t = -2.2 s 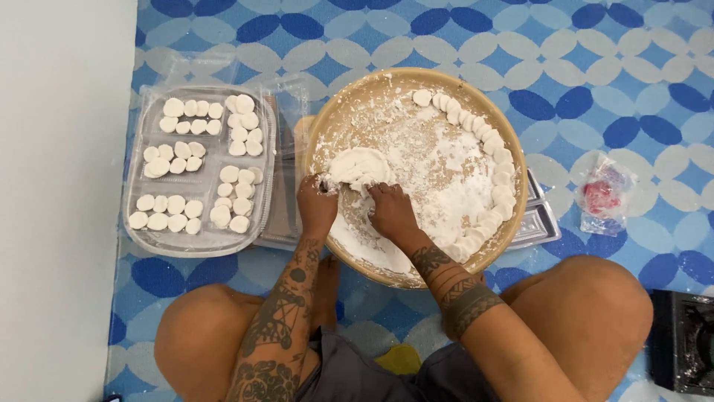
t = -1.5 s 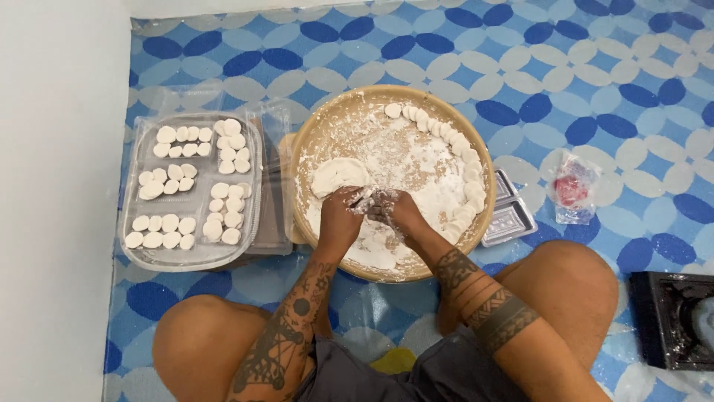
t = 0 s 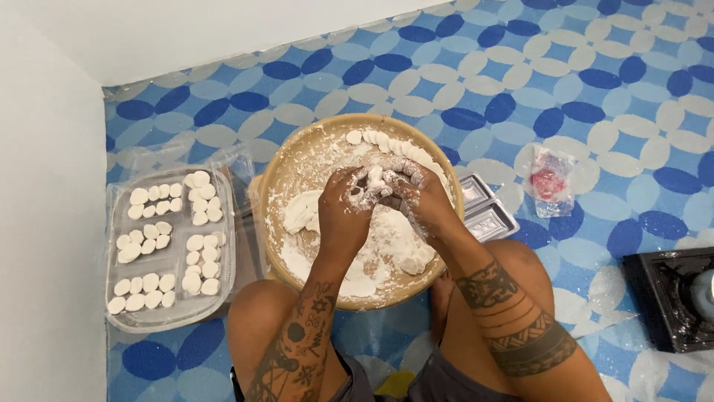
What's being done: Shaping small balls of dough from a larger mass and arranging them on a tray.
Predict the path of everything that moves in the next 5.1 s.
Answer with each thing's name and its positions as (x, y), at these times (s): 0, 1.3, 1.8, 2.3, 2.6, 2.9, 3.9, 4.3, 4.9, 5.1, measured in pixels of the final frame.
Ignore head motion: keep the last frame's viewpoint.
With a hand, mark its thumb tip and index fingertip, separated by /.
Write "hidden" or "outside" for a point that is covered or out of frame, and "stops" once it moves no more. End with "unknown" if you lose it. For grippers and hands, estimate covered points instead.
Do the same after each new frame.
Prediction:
small white dough piece: (376, 176) (357, 171) (370, 177) (363, 175) (370, 181) (369, 187) (373, 204) (379, 197) (366, 201) (371, 192)
left hand: (380, 188)/(367, 169) (348, 191)/(347, 173) (363, 193)/(354, 172) (358, 191)/(350, 182) (369, 203)/(365, 188) (361, 201)/(357, 184) (361, 219)/(369, 201) (379, 219)/(368, 191) (349, 214)/(350, 212) (369, 226)/(358, 201)
right hand: (388, 169)/(381, 166) (358, 177)/(361, 166) (370, 172)/(372, 167) (376, 175)/(371, 176) (386, 172)/(383, 170) (372, 190)/(370, 190) (379, 203)/(371, 206) (373, 195)/(373, 189) (375, 209)/(375, 202) (373, 196)/(375, 186)

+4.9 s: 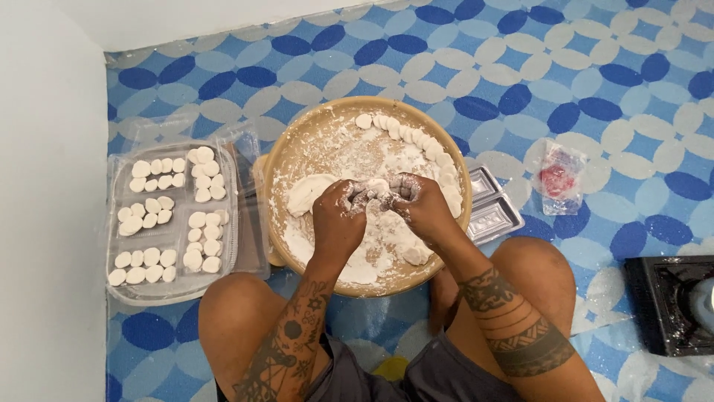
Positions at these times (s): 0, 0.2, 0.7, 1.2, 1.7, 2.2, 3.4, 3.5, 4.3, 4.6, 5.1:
small white dough piece: (377, 188) (384, 179) (378, 185) (379, 184) (375, 181) (383, 184) (357, 183) (373, 186) (371, 188) (383, 185) (382, 197)
left hand: (359, 200)/(360, 198) (379, 214)/(369, 187) (362, 204)/(367, 191) (376, 191)/(375, 193) (369, 197)/(358, 180) (378, 190)/(376, 183) (351, 196)/(349, 185) (361, 193)/(366, 180) (364, 202)/(368, 189) (373, 194)/(377, 183) (376, 211)/(376, 196)
right hand: (386, 197)/(386, 189) (385, 183)/(388, 173) (380, 183)/(379, 183) (387, 176)/(384, 186) (395, 181)/(388, 188) (388, 180)/(384, 173) (366, 203)/(368, 184) (373, 190)/(379, 180) (383, 178)/(375, 182) (398, 175)/(391, 176) (389, 182)/(387, 175)

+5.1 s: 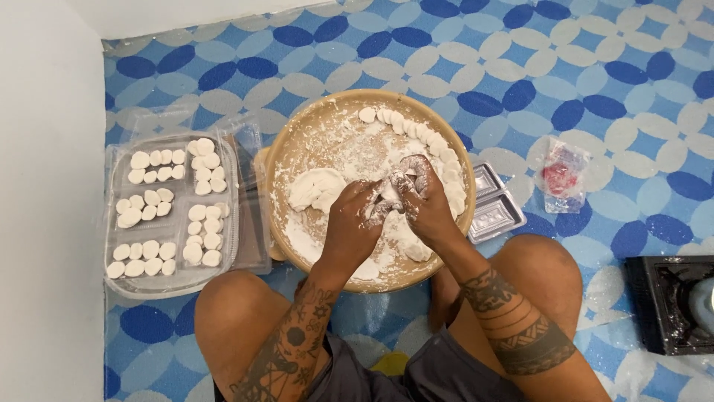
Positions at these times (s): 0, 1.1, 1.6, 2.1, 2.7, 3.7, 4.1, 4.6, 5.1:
small white dough piece: (388, 191) (382, 179) (395, 200) (411, 214) (394, 184) (394, 188) (381, 184) (386, 171) (381, 168)
left hand: (382, 205)/(382, 190) (368, 192)/(372, 178) (391, 217)/(384, 196) (390, 230)/(393, 219) (393, 201)/(385, 184) (401, 192)/(399, 185) (382, 180)/(385, 189) (386, 172)/(385, 165) (376, 184)/(365, 168)
right hand: (396, 176)/(394, 168) (391, 181)/(387, 171) (404, 201)/(402, 194) (406, 213)/(403, 224) (404, 172)/(396, 194) (398, 174)/(397, 193) (393, 181)/(382, 200) (396, 163)/(392, 190) (379, 168)/(372, 173)

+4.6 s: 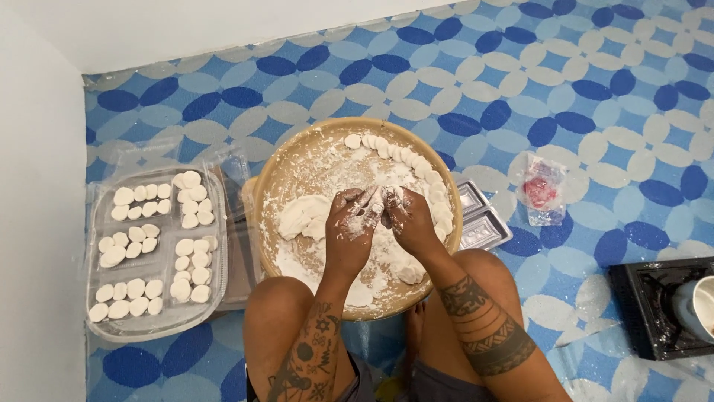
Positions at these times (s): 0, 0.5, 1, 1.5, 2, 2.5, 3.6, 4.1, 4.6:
left hand: (377, 204)/(375, 197) (367, 214)/(355, 199) (368, 212)/(362, 204) (379, 212)/(373, 198) (364, 211)/(359, 206) (375, 224)/(365, 205) (361, 226)/(363, 199) (365, 214)/(362, 199) (375, 223)/(367, 201)
right hand: (385, 193)/(383, 219) (369, 199)/(362, 204) (380, 194)/(375, 192) (386, 191)/(384, 194) (376, 199)/(374, 194) (383, 199)/(380, 200) (383, 209)/(380, 177) (383, 195)/(381, 192) (379, 209)/(380, 182)

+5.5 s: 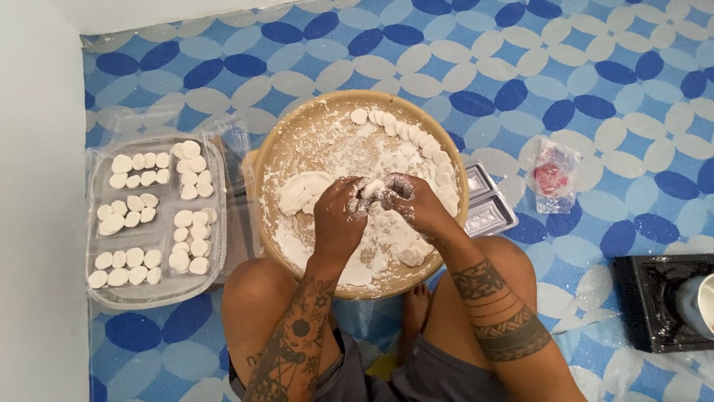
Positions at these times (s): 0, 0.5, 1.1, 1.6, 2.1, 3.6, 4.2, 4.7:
small white dough piece: (374, 189) (375, 187) (380, 191) (377, 191) (381, 184) (409, 183) (407, 179) (413, 199)
left hand: (362, 200)/(363, 186) (364, 199)/(362, 191) (369, 188)/(378, 191) (357, 198)/(362, 198) (371, 190)/(370, 192) (409, 191)/(407, 181) (396, 190)/(399, 187) (409, 203)/(407, 196)
right hand: (378, 186)/(376, 192) (386, 185)/(385, 184) (383, 177)/(379, 204) (383, 178)/(377, 197) (390, 172)/(378, 187) (422, 183)/(420, 171) (415, 192)/(417, 181) (416, 202)/(417, 194)

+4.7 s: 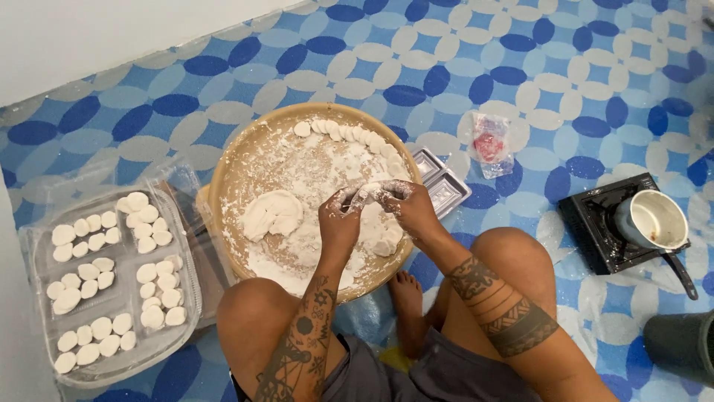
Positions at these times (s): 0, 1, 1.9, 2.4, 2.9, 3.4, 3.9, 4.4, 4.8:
small white dough piece: (370, 191) (372, 200) (368, 217) (375, 254) stops
left hand: (368, 196)/(366, 191) (360, 208)/(364, 206) (360, 223)/(360, 221) (368, 258)/(365, 253) (289, 239)/(277, 228) (282, 232)/(280, 227) (276, 234)/(274, 223) (289, 241)/(284, 218) (294, 242)/(277, 222)
right hand: (374, 193)/(373, 186) (380, 197)/(379, 193) (376, 217)/(376, 217) (380, 256)/(382, 246) (380, 256)/(381, 243) (342, 247)/(343, 233) (315, 238)/(314, 226) (306, 233)/(296, 206) (305, 226)/(296, 215)

